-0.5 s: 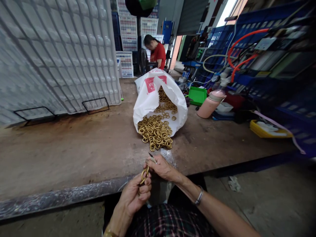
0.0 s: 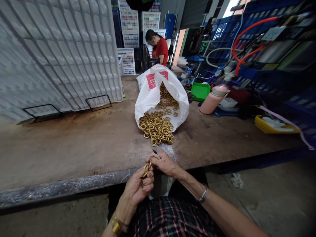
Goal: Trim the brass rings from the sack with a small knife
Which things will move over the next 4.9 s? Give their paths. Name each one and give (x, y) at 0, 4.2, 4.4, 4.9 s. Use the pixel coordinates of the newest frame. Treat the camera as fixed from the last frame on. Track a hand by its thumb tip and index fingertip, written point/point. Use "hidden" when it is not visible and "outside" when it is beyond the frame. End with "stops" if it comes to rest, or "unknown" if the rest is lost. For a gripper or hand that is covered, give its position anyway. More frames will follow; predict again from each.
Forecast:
small knife: (157, 155) (158, 146) (164, 142) (165, 147)
left hand: (149, 167)/(150, 169) (174, 200)/(176, 200) (162, 172)/(164, 171) (158, 148)/(158, 147)
right hand: (149, 158)/(148, 164) (158, 146)/(154, 144) (161, 143)/(158, 138) (160, 149)/(157, 149)

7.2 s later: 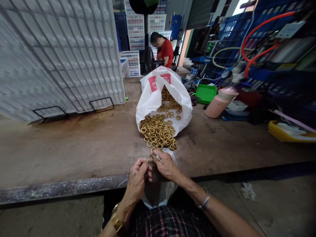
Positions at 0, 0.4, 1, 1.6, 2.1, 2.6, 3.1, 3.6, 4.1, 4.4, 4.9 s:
small knife: (157, 157) (152, 163) (155, 160) (165, 152) (160, 155) (157, 159) (158, 157) (153, 166) (155, 157) (153, 155) (158, 154)
brass ring: (149, 160) (147, 159) (152, 166) (144, 173) hidden hidden hidden hidden hidden hidden hidden
brass ring: hidden (161, 153) (161, 153) (161, 154) (152, 164) (149, 165) (149, 164) (148, 161) hidden hidden hidden
brass ring: (153, 150) (153, 150) (153, 150) (153, 150) (153, 150) (153, 150) (153, 150) (153, 150) (153, 150) (151, 153) (147, 159)
left hand: (148, 161)/(149, 165) (146, 160)/(147, 164) (151, 167)/(153, 173) (145, 162)/(145, 167) (152, 166)/(155, 164) (150, 163)/(151, 167) (150, 164)/(151, 168) (148, 162)/(147, 166) (145, 163)/(148, 169) (143, 164)/(142, 163) (143, 161)/(143, 160)
right hand: (152, 157)/(151, 160) (153, 164)/(148, 165) (158, 162)/(154, 159) (165, 154)/(163, 152) (153, 159)/(152, 161) (150, 160)/(152, 165) (151, 157)/(152, 165) (156, 168)/(151, 168) (157, 158)/(154, 153) (157, 156)/(154, 153) (149, 157)/(152, 160)

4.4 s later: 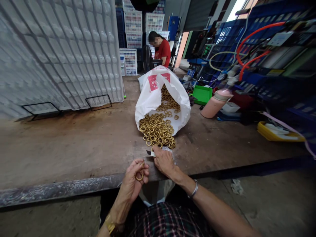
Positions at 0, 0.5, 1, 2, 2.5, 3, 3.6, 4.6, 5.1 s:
small knife: (152, 153) (159, 153) (154, 156) (155, 155) (150, 164) (148, 150) (148, 151) (152, 155) (150, 162)
brass ring: (151, 152) (147, 158) (146, 162) (146, 163) (145, 162) hidden hidden hidden hidden
left hand: (143, 163)/(143, 162) (144, 159)/(143, 158) (146, 163)/(146, 167) (146, 163)/(147, 169) (146, 161)/(146, 169) (143, 163)/(145, 170) (136, 161)/(135, 164) (144, 161)/(145, 166) (144, 160)/(145, 166)
right hand: (157, 155)/(153, 152) (149, 155)/(152, 159) (147, 156)/(152, 163) (148, 156)/(148, 162) (153, 167)/(147, 166) (152, 153)/(148, 148) (149, 152)/(147, 152) (147, 158)/(149, 163) (150, 163)/(148, 166)

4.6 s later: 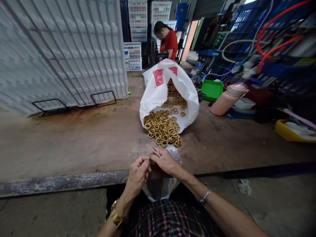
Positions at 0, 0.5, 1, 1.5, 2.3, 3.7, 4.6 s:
small knife: (157, 153) (155, 160) (153, 161) (164, 144) (160, 150) (154, 160) (165, 149)
bunch of brass rings: hidden hidden hidden (143, 173) (142, 166) hidden (147, 174)
left hand: (149, 159)/(150, 164) (149, 158)/(149, 164) (150, 160)/(150, 166) (147, 161)/(148, 164) (151, 161)/(152, 155) (148, 159)/(149, 164) (149, 161)/(152, 168)
right hand: (151, 156)/(154, 161) (155, 161)/(152, 164) (157, 163)/(152, 160) (166, 146)/(164, 141) (154, 154)/(152, 153) (155, 161)/(152, 164) (168, 151)/(163, 147)

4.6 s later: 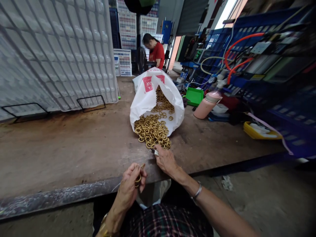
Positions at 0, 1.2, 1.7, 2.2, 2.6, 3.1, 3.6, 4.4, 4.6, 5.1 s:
small knife: (156, 152) (150, 158) (148, 156) (146, 155) (144, 163) (143, 165) (154, 152) (146, 161) (145, 160) (146, 157)
bunch of brass rings: (138, 179) (129, 170) hidden hidden hidden hidden (133, 176) (133, 177) (127, 173) (133, 179)
brass ring: hidden (154, 151) (154, 151) (154, 151) (154, 151) (154, 151) (148, 155) (138, 162) stops
left hand: (140, 165)/(142, 172) (140, 161)/(139, 166) (141, 162)/(142, 167) (140, 162)/(140, 167) (138, 162)/(138, 167) (139, 164)/(138, 170) (136, 162)/(136, 166) (135, 162)/(136, 163) (137, 164)/(137, 166) (136, 164)/(137, 168)
right hand: (158, 154)/(154, 150) (143, 158)/(143, 161) (141, 158)/(142, 162) (140, 156)/(140, 162) (144, 163)/(141, 164) (146, 166)/(142, 163) (154, 153)/(154, 150) (141, 160)/(141, 160) (138, 160)/(140, 163) (141, 158)/(140, 162)

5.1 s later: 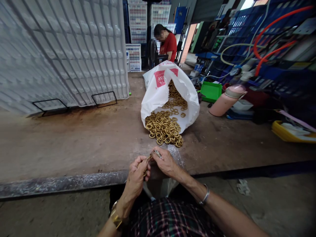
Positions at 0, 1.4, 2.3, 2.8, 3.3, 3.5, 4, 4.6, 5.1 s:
small knife: (157, 153) (158, 145) (156, 151) (158, 152) (152, 160) (154, 153) (156, 137) (159, 148) (159, 148)
bunch of brass rings: (145, 173) (142, 171) (139, 166) (144, 175) (143, 173) (143, 173) (142, 172) (140, 169) (138, 166)
brass ring: hidden hidden hidden hidden hidden hidden hidden (152, 146) (149, 158)
left hand: (148, 159)/(148, 163) (144, 158)/(146, 159) (148, 157)/(147, 161) (148, 158)/(148, 163) (147, 158)/(147, 165) (152, 163)/(151, 170) (145, 158)/(145, 161) (143, 155)/(142, 157) (147, 160)/(149, 154)
right hand: (153, 153)/(152, 158) (163, 146)/(159, 143) (149, 153)/(153, 160) (152, 152)/(153, 158) (154, 161)/(150, 159) (157, 157)/(154, 155) (159, 138)/(158, 136) (154, 147)/(153, 150) (150, 157)/(151, 159)

